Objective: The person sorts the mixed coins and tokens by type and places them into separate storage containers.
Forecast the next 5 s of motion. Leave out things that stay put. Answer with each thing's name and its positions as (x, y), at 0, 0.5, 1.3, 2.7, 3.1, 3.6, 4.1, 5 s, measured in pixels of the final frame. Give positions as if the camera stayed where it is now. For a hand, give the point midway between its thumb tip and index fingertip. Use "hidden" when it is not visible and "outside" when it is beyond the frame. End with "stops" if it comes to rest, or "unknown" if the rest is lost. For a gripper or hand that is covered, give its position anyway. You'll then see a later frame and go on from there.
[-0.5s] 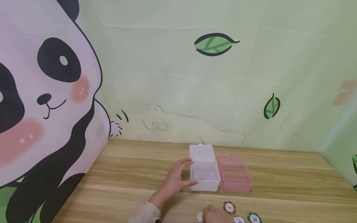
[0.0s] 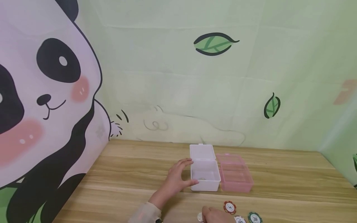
silver coin: hidden hidden (205, 202) (203, 173) (201, 173) (198, 175) (198, 177) (197, 177)

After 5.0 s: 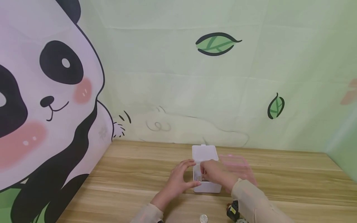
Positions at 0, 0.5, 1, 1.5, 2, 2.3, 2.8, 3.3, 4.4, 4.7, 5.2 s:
right hand: (200, 170) (201, 169) (203, 168) (204, 169) (206, 175) (205, 182) (203, 196) (201, 209) stops

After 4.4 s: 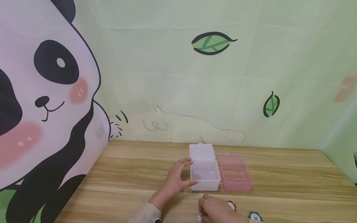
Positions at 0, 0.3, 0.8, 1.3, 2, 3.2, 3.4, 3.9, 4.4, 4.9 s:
silver coin: (201, 217) (201, 217) (201, 216) (202, 217) (203, 205) (204, 175) (202, 174) (200, 173) (198, 175) (198, 176)
right hand: (198, 209) (198, 209) (198, 208) (198, 208) (200, 197) (201, 170) (200, 168) (198, 167) (195, 169) (195, 171)

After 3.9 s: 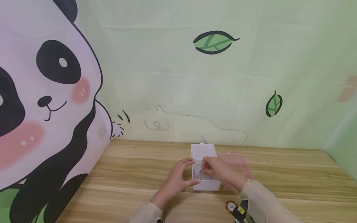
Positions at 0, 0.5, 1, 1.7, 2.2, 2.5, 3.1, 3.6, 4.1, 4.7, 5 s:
right hand: (199, 166) (197, 169) (197, 171) (198, 170) (199, 170) (199, 169) (199, 168) (203, 167) (210, 169) (220, 167) (228, 168)

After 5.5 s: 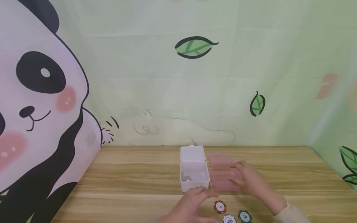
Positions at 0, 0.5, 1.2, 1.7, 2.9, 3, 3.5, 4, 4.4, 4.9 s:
white 100 poker chip: hidden hidden hidden outside (216, 220) (216, 218) (216, 201) (216, 184) (219, 176) (220, 174)
left hand: (213, 200) (214, 208) (212, 214) (211, 215) (210, 211) (211, 211) (211, 194) (211, 179) (213, 172) (214, 169)

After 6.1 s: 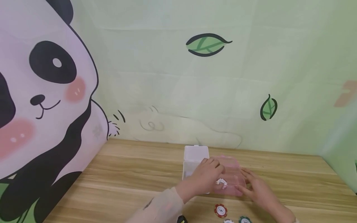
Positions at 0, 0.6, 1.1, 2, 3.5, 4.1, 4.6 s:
red 5 poker chip: (221, 211) (221, 211) (221, 211) (222, 210) (222, 211) (223, 199) (224, 185)
left hand: (218, 174) (217, 188) (218, 200) (217, 204) (217, 204) (217, 193) (221, 181)

